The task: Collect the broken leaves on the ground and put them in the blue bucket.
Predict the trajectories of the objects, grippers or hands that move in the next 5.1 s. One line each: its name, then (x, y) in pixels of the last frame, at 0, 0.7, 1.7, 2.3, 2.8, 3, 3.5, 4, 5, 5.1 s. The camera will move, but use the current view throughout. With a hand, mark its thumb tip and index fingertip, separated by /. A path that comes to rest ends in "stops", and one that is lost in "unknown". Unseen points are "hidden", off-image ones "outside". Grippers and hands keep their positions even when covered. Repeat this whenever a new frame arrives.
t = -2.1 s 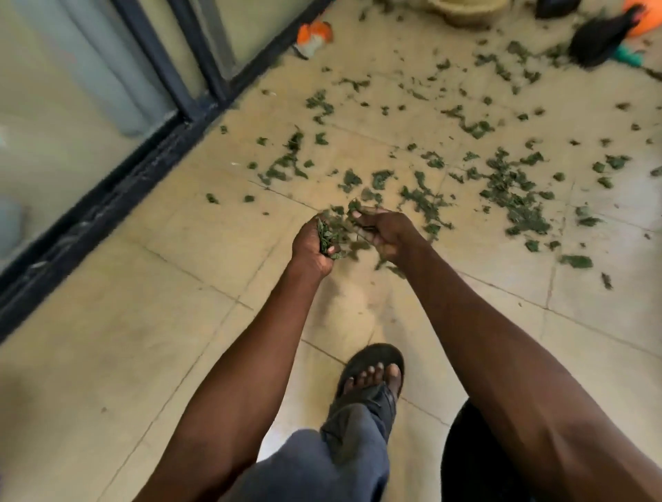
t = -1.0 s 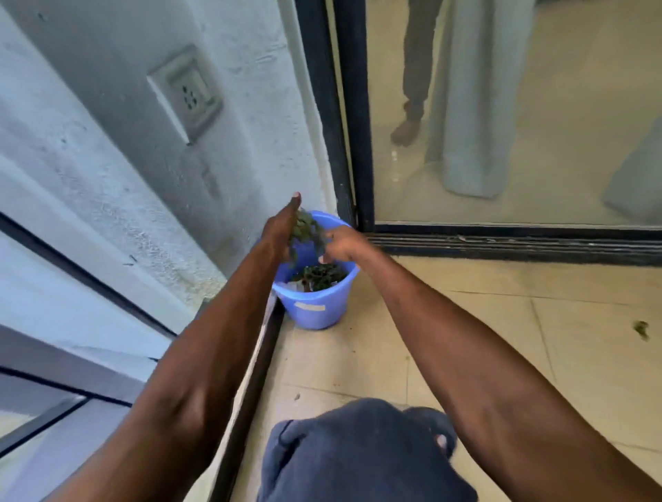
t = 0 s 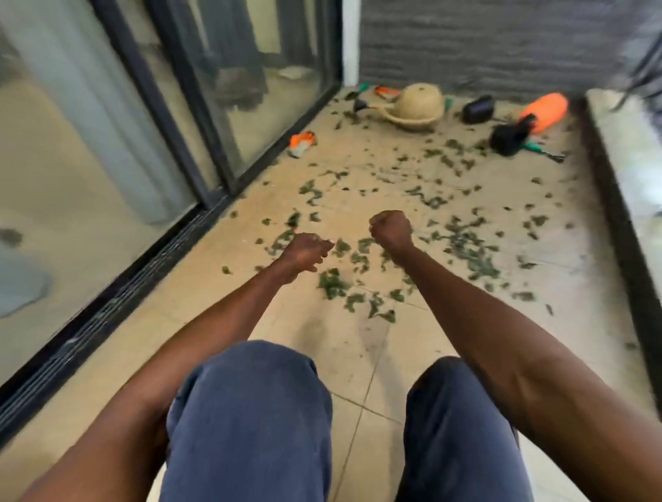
bunch of crumbled green leaves: hidden (356, 295) (344, 306) (352, 316) (340, 311) (331, 311) (321, 313) (324, 321) (301, 296) (301, 297)
left hand: (330, 245)/(327, 253) (374, 263)/(374, 267) (347, 301)/(350, 300) (356, 305)/(362, 314) (342, 304)/(347, 305) (332, 304)/(337, 305) (319, 304)/(326, 307) (326, 314)/(329, 314) (294, 284)/(299, 291) (295, 286)/(299, 293)
right hand: (379, 227)/(375, 234) (391, 311)/(393, 304) (374, 310)/(387, 281) (390, 305)/(388, 300) (371, 295)/(367, 293) (372, 320)/(366, 316) (349, 299)/(354, 305) (377, 308)/(371, 309) (329, 292)/(320, 266) (333, 303)/(316, 278)

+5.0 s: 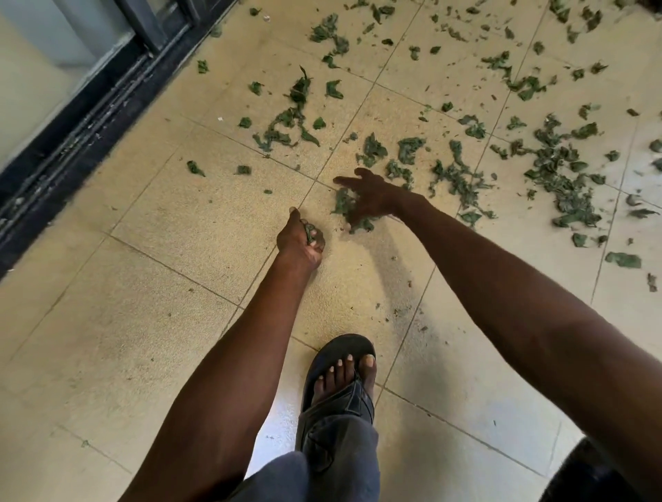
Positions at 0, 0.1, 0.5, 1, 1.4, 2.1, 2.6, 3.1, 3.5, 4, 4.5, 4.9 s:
bunch of crumbled green leaves: (309, 233) (308, 234) (324, 243) (351, 243) (351, 248) (312, 233) (324, 245) (365, 239) (393, 228) (399, 205) (404, 213) (417, 227)
small clump of green leaves: (350, 208) (347, 213) (365, 222) hidden hidden hidden hidden hidden hidden hidden hidden hidden
cluster of torn green leaves: (459, 181) (459, 181) (459, 181) (459, 181) (459, 181) (459, 181) (459, 181) (459, 181) (459, 181) (459, 181) (475, 197) (463, 230)
left hand: (298, 208)/(306, 224) (298, 211)/(306, 225) (316, 217)/(325, 234) (342, 208)/(370, 225) (357, 226)/(371, 227) (307, 214)/(317, 223) (319, 223)/(330, 231) (363, 214)/(380, 222) (397, 203)/(402, 214) (406, 184)/(409, 195) (413, 192)/(415, 205) (426, 206)/(429, 219)
right hand: (350, 225)/(338, 181) (353, 240)/(330, 197) (379, 230)/(371, 229) (364, 249)/(352, 253) (366, 240)/(353, 240) (338, 230)/(341, 204) (403, 250)/(394, 247) (381, 235)/(367, 234) (415, 217)/(410, 216) (433, 182)/(447, 136) (468, 193)/(468, 187) (461, 246)/(453, 221)

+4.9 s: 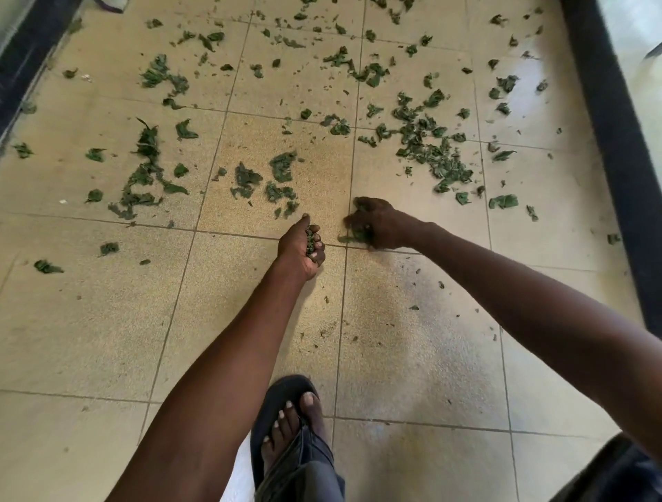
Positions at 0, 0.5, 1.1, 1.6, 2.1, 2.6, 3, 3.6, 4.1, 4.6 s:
bunch of crumbled green leaves: (310, 242) (326, 258) (338, 250) (337, 245) (367, 265) (420, 280) (421, 279) (394, 271) (378, 274) (363, 273)
cluster of torn green leaves: (360, 227) (385, 222) hidden hidden hidden hidden hidden hidden hidden hidden
left hand: (312, 218)/(318, 231) (324, 236)/(337, 248) (343, 225)/(350, 234) (343, 229)/(345, 231) (381, 238)/(381, 249) (435, 272)/(431, 269) (436, 269)/(432, 266) (409, 259)/(405, 257) (392, 260)/(389, 260) (370, 256)/(372, 260)
right hand: (363, 243)/(348, 221) (397, 222)/(388, 219) (358, 249)/(342, 240) (381, 230)/(373, 210) (398, 251)/(393, 246) (523, 330)/(551, 345) (456, 293)/(482, 290) (421, 278)/(436, 255) (413, 285)/(442, 272) (388, 283)/(428, 283)

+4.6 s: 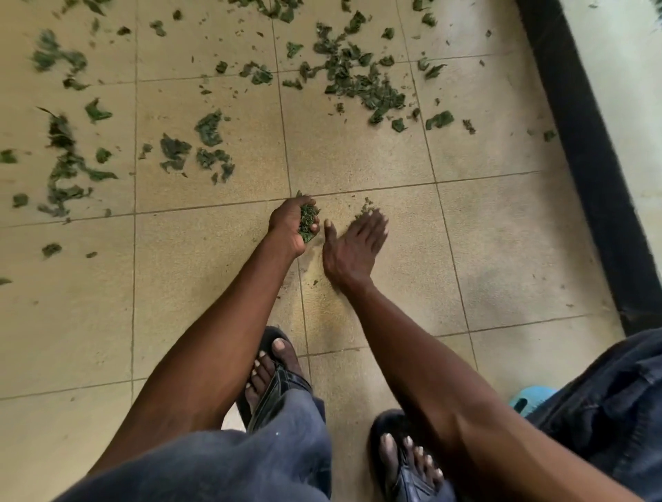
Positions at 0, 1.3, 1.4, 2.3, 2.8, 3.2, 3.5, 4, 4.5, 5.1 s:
bunch of crumbled green leaves: (308, 219) (292, 230) (283, 227) (176, 178) (167, 167) (168, 186) (179, 196) (169, 200) (133, 198) (135, 206)
clump of green leaf pieces: (199, 149) (199, 149) (199, 149) (184, 137) (222, 164) (231, 186) (241, 178) hidden hidden hidden
left hand: (312, 201)/(314, 205) (296, 214)/(299, 212) (286, 209)/(288, 207) (167, 171)/(171, 160) (159, 148)/(164, 152) (158, 164)/(161, 172) (168, 173)/(175, 180) (147, 163)/(174, 168) (130, 177)/(126, 177) (129, 182)/(127, 188)
right hand: (333, 223)/(374, 216) (356, 205)/(349, 203) (324, 202)/(315, 195) (153, 158)/(151, 161) (209, 181)/(192, 137) (226, 176)/(208, 179) (229, 157)/(227, 161) (163, 181)/(157, 189) (137, 155)/(137, 145) (205, 195)/(187, 192)

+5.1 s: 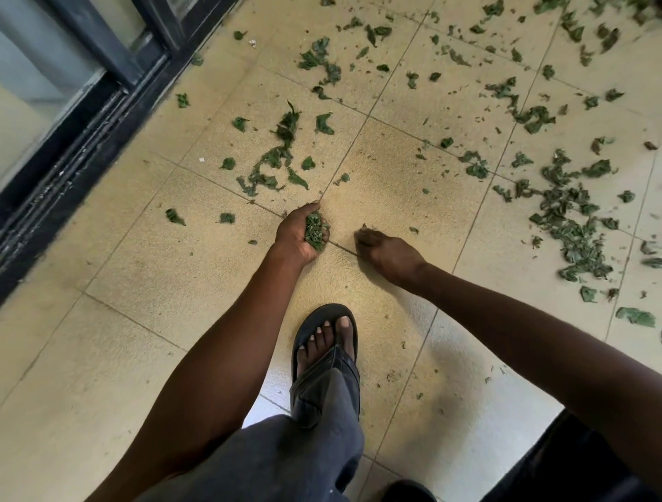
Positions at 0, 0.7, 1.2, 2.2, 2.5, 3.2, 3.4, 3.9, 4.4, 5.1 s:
bunch of crumbled green leaves: (314, 230) (359, 240) (368, 226) (336, 226) (327, 220) (277, 207) (272, 196) (244, 201) (255, 220) (289, 231)
long cluster of green leaves: (276, 155) (276, 155) (276, 155) (276, 155) (276, 155) (276, 155) (276, 155) (278, 170) (296, 175) (328, 189)
left hand: (323, 208)/(319, 212) (373, 203)/(382, 220) (381, 205)/(377, 208) (345, 204)/(342, 205) (335, 198)/(332, 200) (278, 183)/(275, 186) (272, 170)/(270, 174) (241, 175)/(241, 180) (254, 194)/(248, 199) (287, 210)/(291, 212)
right hand: (370, 251)/(356, 238) (374, 231)/(356, 233) (406, 233)/(438, 227) (403, 191)/(433, 185) (385, 220)/(420, 210) (307, 143)/(329, 124) (296, 133)/(314, 120) (244, 163)/(253, 125) (295, 196)/(290, 167) (336, 182)/(329, 176)

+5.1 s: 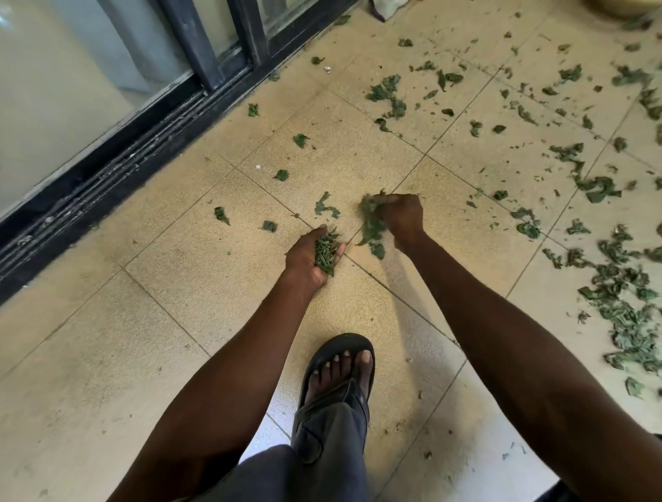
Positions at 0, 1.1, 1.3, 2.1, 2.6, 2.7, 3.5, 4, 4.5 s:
bunch of crumbled green leaves: (327, 252) (305, 235) (282, 235) (252, 250) (270, 259) (273, 259) (250, 255) (260, 211) (226, 174)
left hand: (330, 231)/(333, 234) (306, 216)/(303, 217) (284, 215)/(279, 215) (248, 230)/(247, 232) (269, 237)/(268, 240) (272, 237)/(273, 240) (254, 230)/(259, 227) (263, 189)/(260, 191) (227, 154)/(224, 154)
right hand: (383, 213)/(376, 206) (344, 223)/(386, 219) (314, 209)/(342, 188) (303, 254)/(290, 240) (334, 253)/(321, 242) (336, 235)/(327, 229) (255, 234)/(251, 232) (305, 194)/(334, 179) (259, 160)/(262, 160)

